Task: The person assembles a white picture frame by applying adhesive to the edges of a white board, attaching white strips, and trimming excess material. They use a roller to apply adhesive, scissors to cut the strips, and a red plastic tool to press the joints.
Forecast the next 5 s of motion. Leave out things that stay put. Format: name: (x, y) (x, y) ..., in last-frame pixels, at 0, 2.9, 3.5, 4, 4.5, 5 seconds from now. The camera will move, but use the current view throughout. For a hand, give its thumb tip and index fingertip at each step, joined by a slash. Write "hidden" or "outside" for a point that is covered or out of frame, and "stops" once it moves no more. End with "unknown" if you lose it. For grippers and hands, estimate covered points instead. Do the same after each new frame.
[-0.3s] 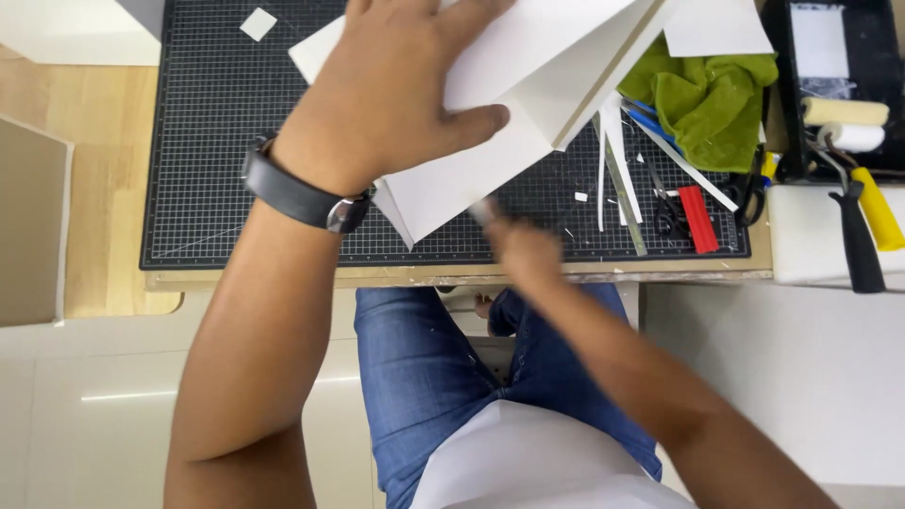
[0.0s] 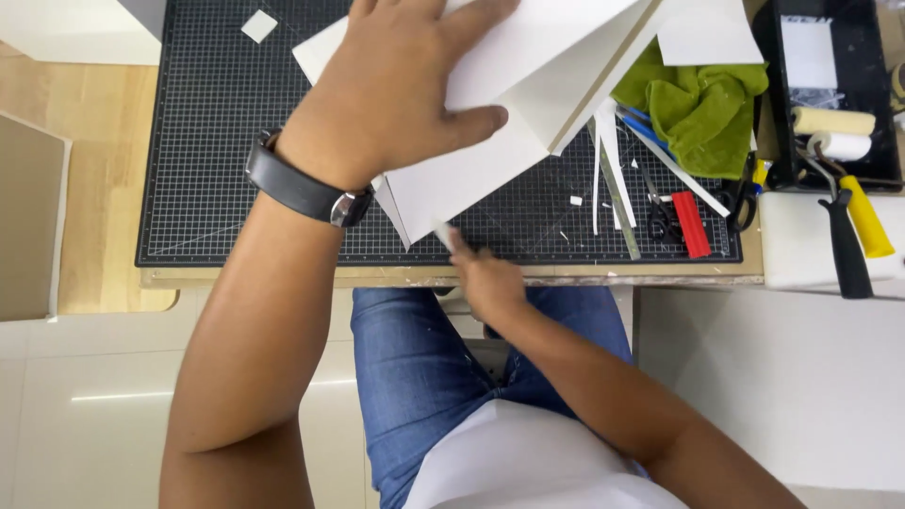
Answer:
white box frame: (474, 78) (423, 116) (439, 186) (432, 191) (433, 188) (441, 181)
white bone folder: (452, 243) (638, 260) (622, 247) (605, 200) (606, 101) (604, 275)
left hand: (498, 119)/outside outside (610, 137)/(526, 83) (550, 198)/(509, 136) (547, 196)/(510, 144) (574, 228)/(521, 158)
right hand: (472, 256)/(467, 247) (641, 270)/(651, 223) (620, 262)/(628, 235) (606, 213)/(606, 184) (579, 97)/(571, 68) (591, 288)/(582, 273)

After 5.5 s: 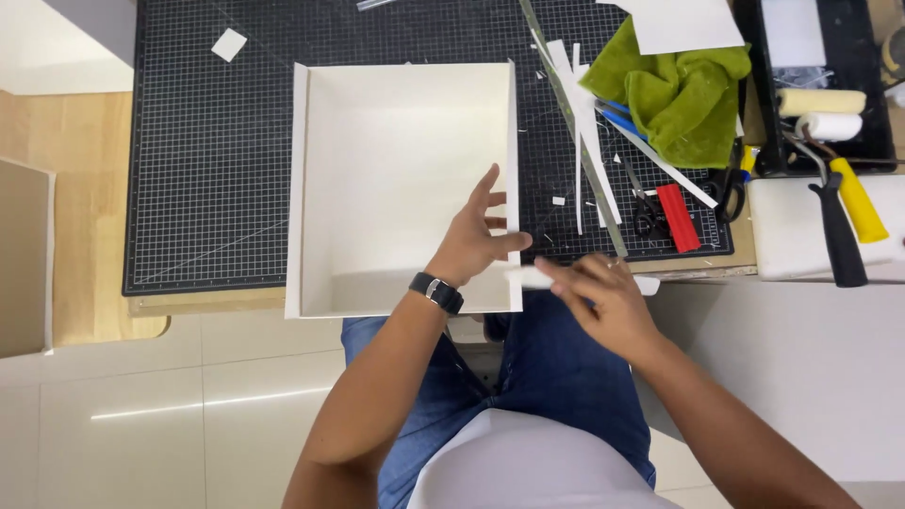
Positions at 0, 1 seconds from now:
left hand: (528, 242)/(493, 172) (541, 190)/(489, 142)
right hand: (557, 288)/(539, 266) (567, 297)/(566, 262)

